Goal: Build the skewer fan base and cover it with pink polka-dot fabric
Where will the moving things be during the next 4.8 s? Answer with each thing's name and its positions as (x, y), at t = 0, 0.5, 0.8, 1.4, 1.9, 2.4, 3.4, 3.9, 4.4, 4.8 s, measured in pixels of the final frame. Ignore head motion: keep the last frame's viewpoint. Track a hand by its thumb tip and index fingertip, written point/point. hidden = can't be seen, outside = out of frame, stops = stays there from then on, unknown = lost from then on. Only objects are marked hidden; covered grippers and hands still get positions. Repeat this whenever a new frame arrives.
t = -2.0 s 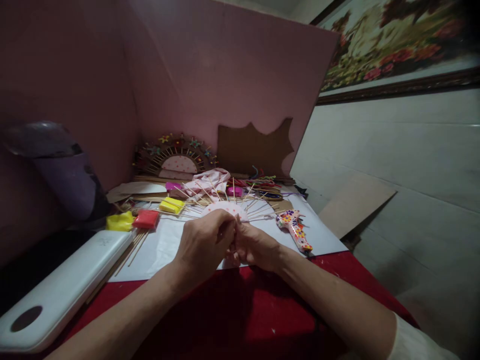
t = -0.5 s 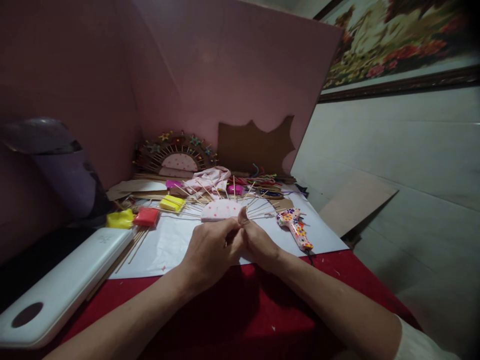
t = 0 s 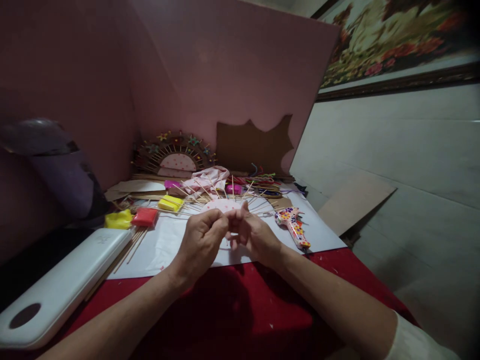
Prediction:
pink polka-dot skewer fan base: (223, 205) (223, 205) (223, 205) (229, 186) (239, 164) (236, 152) (245, 152) (239, 152) (250, 157) (255, 157)
left hand: (227, 218)/(223, 237) (208, 214)/(202, 207) (198, 220)/(192, 212) (214, 198)/(207, 199) (210, 194)/(205, 185) (221, 199)/(222, 191) (215, 192)/(213, 181) (211, 191)/(207, 178) (209, 198)/(207, 182) (210, 196)/(208, 181)
right hand: (244, 201)/(227, 222) (242, 208)/(242, 210) (237, 218)/(236, 217) (235, 219)/(233, 220) (248, 195)/(238, 200) (249, 198)/(245, 197) (245, 199)/(242, 217) (249, 196)/(244, 220) (254, 208)/(253, 219) (254, 202)/(254, 222)

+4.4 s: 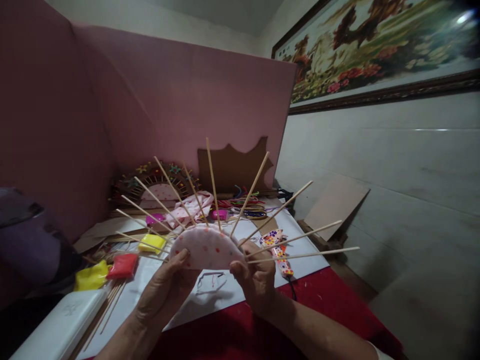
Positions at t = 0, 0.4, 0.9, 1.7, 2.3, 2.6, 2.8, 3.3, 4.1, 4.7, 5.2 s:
pink polka-dot skewer fan base: (207, 249) (207, 246) (204, 238) (177, 225) (179, 227) (185, 231) (187, 232) (190, 236) (196, 238) (199, 242) (200, 243)
left hand: (189, 248)/(187, 226) (190, 246)/(188, 226) (191, 240)/(187, 221) (165, 227)/(162, 213) (167, 232)/(166, 219) (172, 235)/(170, 220) (173, 236)/(172, 220) (183, 240)/(181, 229) (184, 241)/(184, 231) (189, 243)/(189, 232) (189, 244)/(189, 233)
right hand: (231, 260)/(231, 271) (232, 251)/(234, 272) (222, 245)/(223, 260) (325, 178)/(323, 186) (224, 265)/(222, 258) (210, 239)/(206, 238) (208, 229)/(207, 233) (212, 233)/(210, 246) (229, 218)/(228, 220) (228, 218)/(216, 208) (229, 216)/(220, 211)

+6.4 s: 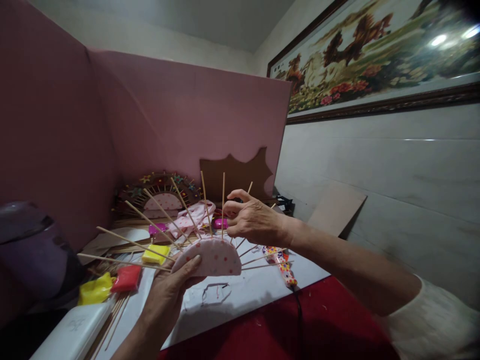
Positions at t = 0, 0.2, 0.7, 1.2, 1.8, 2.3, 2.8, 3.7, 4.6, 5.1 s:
pink polka-dot skewer fan base: (209, 258) (209, 258) (208, 256) (202, 250) (189, 240) (211, 247) (226, 242) (234, 239) (248, 237) (243, 247)
left hand: (200, 255)/(200, 246) (199, 255)/(199, 246) (199, 252)/(197, 243) (194, 252)/(189, 242) (181, 247)/(177, 234) (197, 254)/(196, 244) (203, 256)/(206, 254) (211, 260)/(213, 271) (226, 277)/(226, 294) (174, 249)/(169, 267)
right hand: (228, 229)/(238, 235) (229, 230)/(238, 236) (229, 231)/(227, 237) (244, 227)/(236, 224) (220, 270)/(224, 275) (219, 245)/(214, 246) (235, 239)/(228, 245) (236, 238)/(237, 243) (251, 223)/(249, 226) (243, 229)/(241, 232)

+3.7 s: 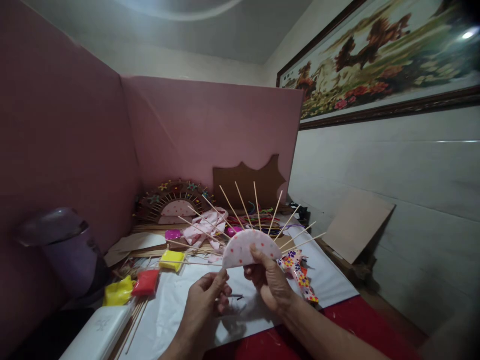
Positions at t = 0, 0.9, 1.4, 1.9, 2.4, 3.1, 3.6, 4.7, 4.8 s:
pink polka-dot skewer fan base: (250, 248) (264, 246) (259, 257) (257, 263) (260, 265) (265, 263) stops
left hand: (227, 269)/(229, 280) (242, 288)/(243, 305) (192, 255)/(187, 273) (180, 231)/(179, 230) (223, 209)/(223, 209) (241, 235)/(250, 229) (241, 233)/(249, 230) (243, 240)/(252, 222) (242, 241)/(251, 222)
right hand: (252, 247)/(253, 252) (267, 232)/(265, 235) (259, 238)/(256, 241) (254, 247)/(252, 250) (255, 251)/(253, 251) (259, 248)/(258, 248) stops

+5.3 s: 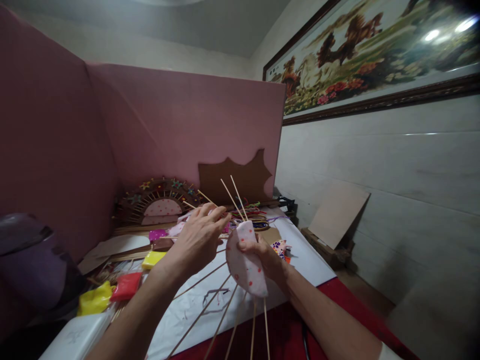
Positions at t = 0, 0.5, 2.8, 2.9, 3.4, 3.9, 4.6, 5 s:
pink polka-dot skewer fan base: (245, 259) (247, 255) (247, 249) (247, 248) (245, 229) (244, 229) (248, 225) (250, 224)
left hand: (223, 238)/(234, 217) (190, 196)/(195, 187) (194, 212)/(189, 217) (194, 212)/(190, 212) (184, 193)/(180, 199) (221, 213)/(211, 226) (166, 212)/(171, 187) (173, 218)/(185, 188)
right hand: (241, 246)/(236, 243) (242, 241)/(241, 242) (248, 229)/(249, 231) (248, 228)/(248, 231) (250, 226)/(255, 223) (250, 226)/(252, 223) (254, 224)/(259, 218) (257, 223)/(261, 219)

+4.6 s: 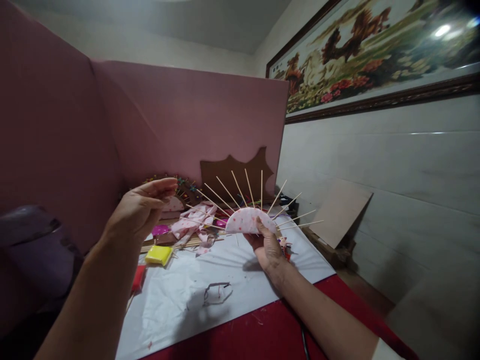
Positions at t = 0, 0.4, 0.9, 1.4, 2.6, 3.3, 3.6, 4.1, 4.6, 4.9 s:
pink polka-dot skewer fan base: (249, 221) (251, 221) (251, 220) (251, 221) (246, 224) (228, 233) (219, 238) stops
left hand: (170, 207)/(175, 182) (176, 212)/(188, 184) (186, 209)/(192, 185) (193, 207)/(191, 185) (209, 212)/(206, 194) (189, 197)/(185, 186) (191, 199)/(187, 186) (230, 245)/(226, 231) (232, 252)/(226, 238) (234, 259)/(228, 246)
right hand: (256, 221)/(260, 215) (258, 220)/(262, 216) (258, 219)/(262, 215) (258, 220)/(262, 215) (256, 221)/(259, 217) (239, 232)/(244, 236) (233, 241)/(234, 249) (231, 245)/(227, 242) (232, 249)/(230, 254) (235, 247)/(234, 253)

